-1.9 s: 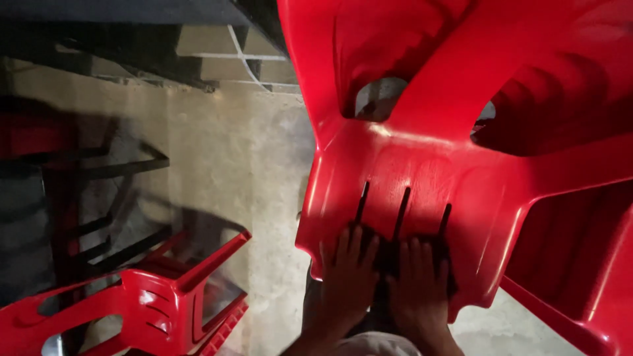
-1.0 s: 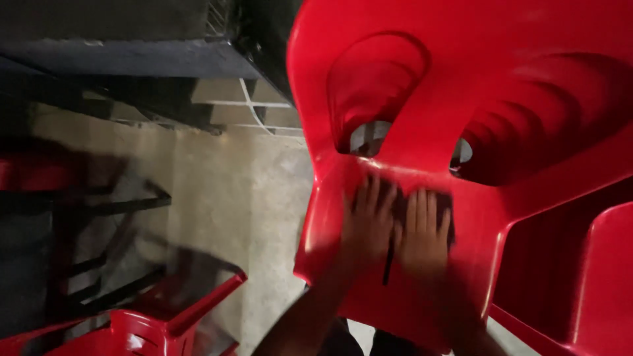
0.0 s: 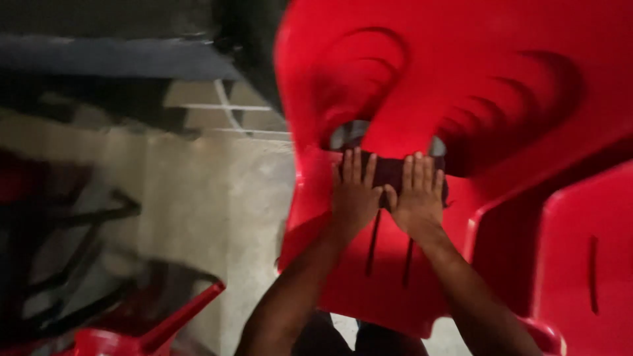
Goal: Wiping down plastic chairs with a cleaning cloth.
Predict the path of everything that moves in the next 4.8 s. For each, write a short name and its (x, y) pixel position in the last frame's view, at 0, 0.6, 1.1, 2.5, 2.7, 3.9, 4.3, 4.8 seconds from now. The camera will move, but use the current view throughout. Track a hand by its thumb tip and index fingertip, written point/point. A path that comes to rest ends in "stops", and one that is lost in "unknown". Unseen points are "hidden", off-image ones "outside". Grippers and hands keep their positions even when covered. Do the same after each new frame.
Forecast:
dark purple cloth: (390, 176) (440, 280) (412, 187) (321, 143) (321, 156) (429, 227) (394, 270) (375, 194)
left hand: (381, 188)/(371, 153) (427, 298)/(431, 265) (398, 200)/(401, 168) (301, 153)/(277, 134) (300, 166)/(283, 143) (407, 223)/(414, 194) (373, 272)/(382, 249) (355, 197)/(354, 171)
right hand: (388, 188)/(410, 157) (432, 298)/(465, 278) (403, 193)/(427, 167) (310, 148)/(317, 110) (316, 161)/(324, 125) (418, 238)/(452, 223) (402, 285)/(415, 266) (373, 199)/(388, 173)

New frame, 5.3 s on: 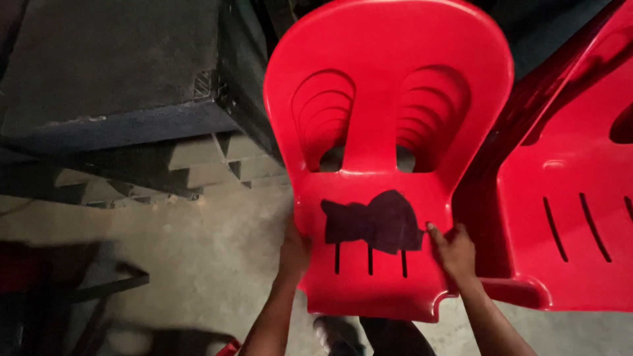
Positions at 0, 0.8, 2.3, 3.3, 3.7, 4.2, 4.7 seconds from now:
dark purple cloth: (374, 223) (370, 221) outside outside outside outside outside
red plastic chair: (369, 172) (364, 159) outside outside outside outside outside
left hand: (306, 233)/(294, 213) (299, 223)/(293, 213) outside outside outside outside outside
right hand: (430, 225)/(459, 218) (434, 218)/(450, 246) outside outside outside outside outside

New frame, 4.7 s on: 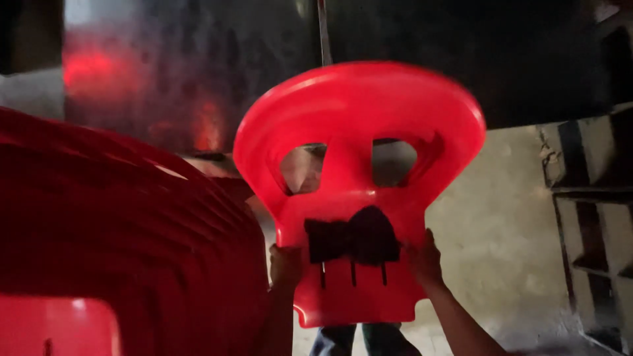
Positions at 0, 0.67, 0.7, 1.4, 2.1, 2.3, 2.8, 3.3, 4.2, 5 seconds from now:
dark purple cloth: (353, 238) (337, 223) (337, 224) (365, 242) (450, 294) (488, 323) outside outside outside outside
red plastic chair: (347, 192) (402, 145) stops
left hand: (296, 258)/(292, 250) (314, 237)/(290, 222) (315, 238)/(291, 223) (364, 263)/(373, 243) (444, 278)/(474, 264) (478, 288)/(508, 274) (617, 348)/outside outside outside outside
right hand: (406, 241)/(428, 228) (347, 249)/(359, 217) (348, 250)/(359, 219) (364, 271)/(381, 241) (466, 318)/(471, 294) (500, 355)/(518, 314) outside outside outside outside

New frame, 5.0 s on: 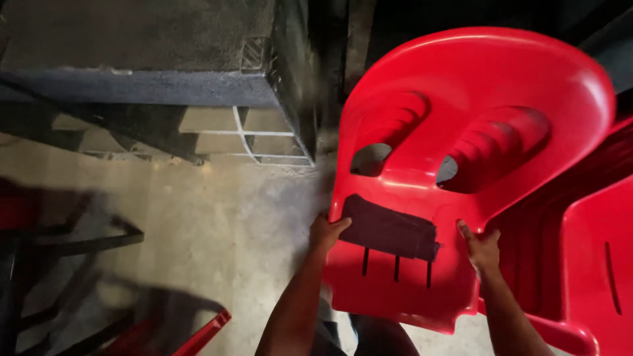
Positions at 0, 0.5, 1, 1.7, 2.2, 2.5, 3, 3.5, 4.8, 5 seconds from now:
dark purple cloth: (389, 228) (389, 228) (389, 228) (345, 215) (404, 292) (405, 294) (376, 211) (319, 266) (404, 226) (396, 203)
red plastic chair: (408, 184) (390, 201) (350, 207) stops
stack of red plastic chairs: (408, 196) (390, 210) (352, 216) stops
left hand: (349, 221)/(335, 212) (333, 253)/(317, 256) (316, 270)/(280, 265) (348, 227)/(322, 208) (413, 319)/(392, 292) (418, 321)/(398, 291) (381, 229)/(367, 203) (320, 287)/(295, 265) (414, 251)/(402, 227) (403, 227)/(392, 203)
right hand: (462, 226)/(488, 230) (447, 235)/(470, 229) (410, 223)/(427, 204) (350, 224)/(355, 195) (418, 325)/(429, 296) (418, 321)/(427, 291) (385, 229)/(385, 198) (320, 289)/(326, 259) (418, 248)/(414, 218) (407, 221)/(405, 192)

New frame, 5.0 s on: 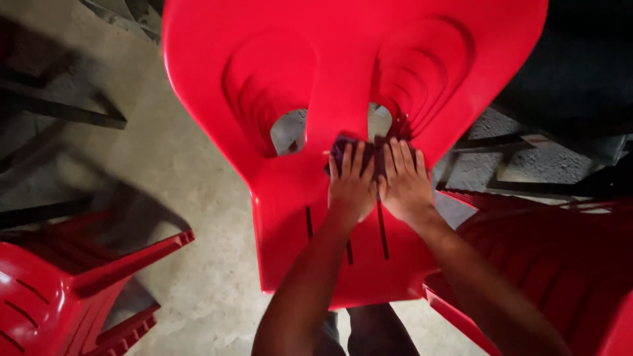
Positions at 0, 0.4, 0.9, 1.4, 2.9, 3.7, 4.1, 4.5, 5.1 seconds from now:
dark purple cloth: (376, 160) (383, 191) (393, 202) (390, 175) (328, 256) (327, 217) (329, 218) (329, 218) (322, 260)
red plastic chair: (336, 146) (336, 146) (336, 146) (336, 146) (336, 146) (336, 146) (328, 167) (325, 157) (318, 172)
left hand: (375, 183)/(371, 155) (383, 214)/(379, 181) (403, 226)/(404, 195) (399, 197)/(400, 165) (319, 286)/(316, 260) (314, 256)/(311, 222) (260, 252)/(231, 226) (267, 229)/(248, 226) (229, 306)/(220, 296)
right hand: (381, 178)/(388, 145) (390, 219)/(414, 193) (408, 216)/(434, 199) (402, 196)/(432, 177) (319, 283)/(332, 251) (322, 243)/(335, 208) (380, 253)/(411, 228) (401, 219)/(404, 211) (418, 272)/(437, 249)

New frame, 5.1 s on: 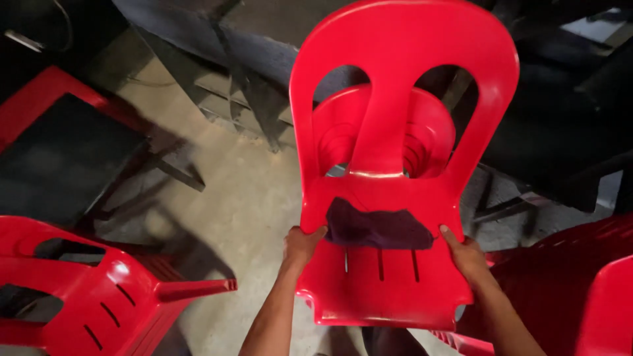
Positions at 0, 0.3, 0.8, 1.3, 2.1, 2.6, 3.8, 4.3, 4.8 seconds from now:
dark purple cloth: (378, 226) (374, 240) (368, 237) (364, 215) (337, 188) (309, 200) (249, 238) (218, 225) (219, 236)
red plastic chair: (376, 175) (376, 185) (373, 177) (365, 157) (323, 130) (285, 150) (200, 214) (154, 200) (154, 200)
left hand: (326, 229)/(314, 234) (315, 247)/(302, 247) (298, 240)/(278, 245) (296, 226)/(272, 231) (288, 217)/(268, 236) (268, 236)/(250, 257) (233, 285)/(228, 296) (188, 261)/(174, 269) (214, 253)/(209, 260)
right hand: (444, 228)/(457, 229) (452, 245)/(463, 257) (454, 252)/(454, 255) (451, 221)/(451, 230) (404, 162)/(403, 173) (357, 156)/(355, 154) (271, 193)/(279, 190) (234, 196)/(230, 181) (238, 224)/(236, 219)

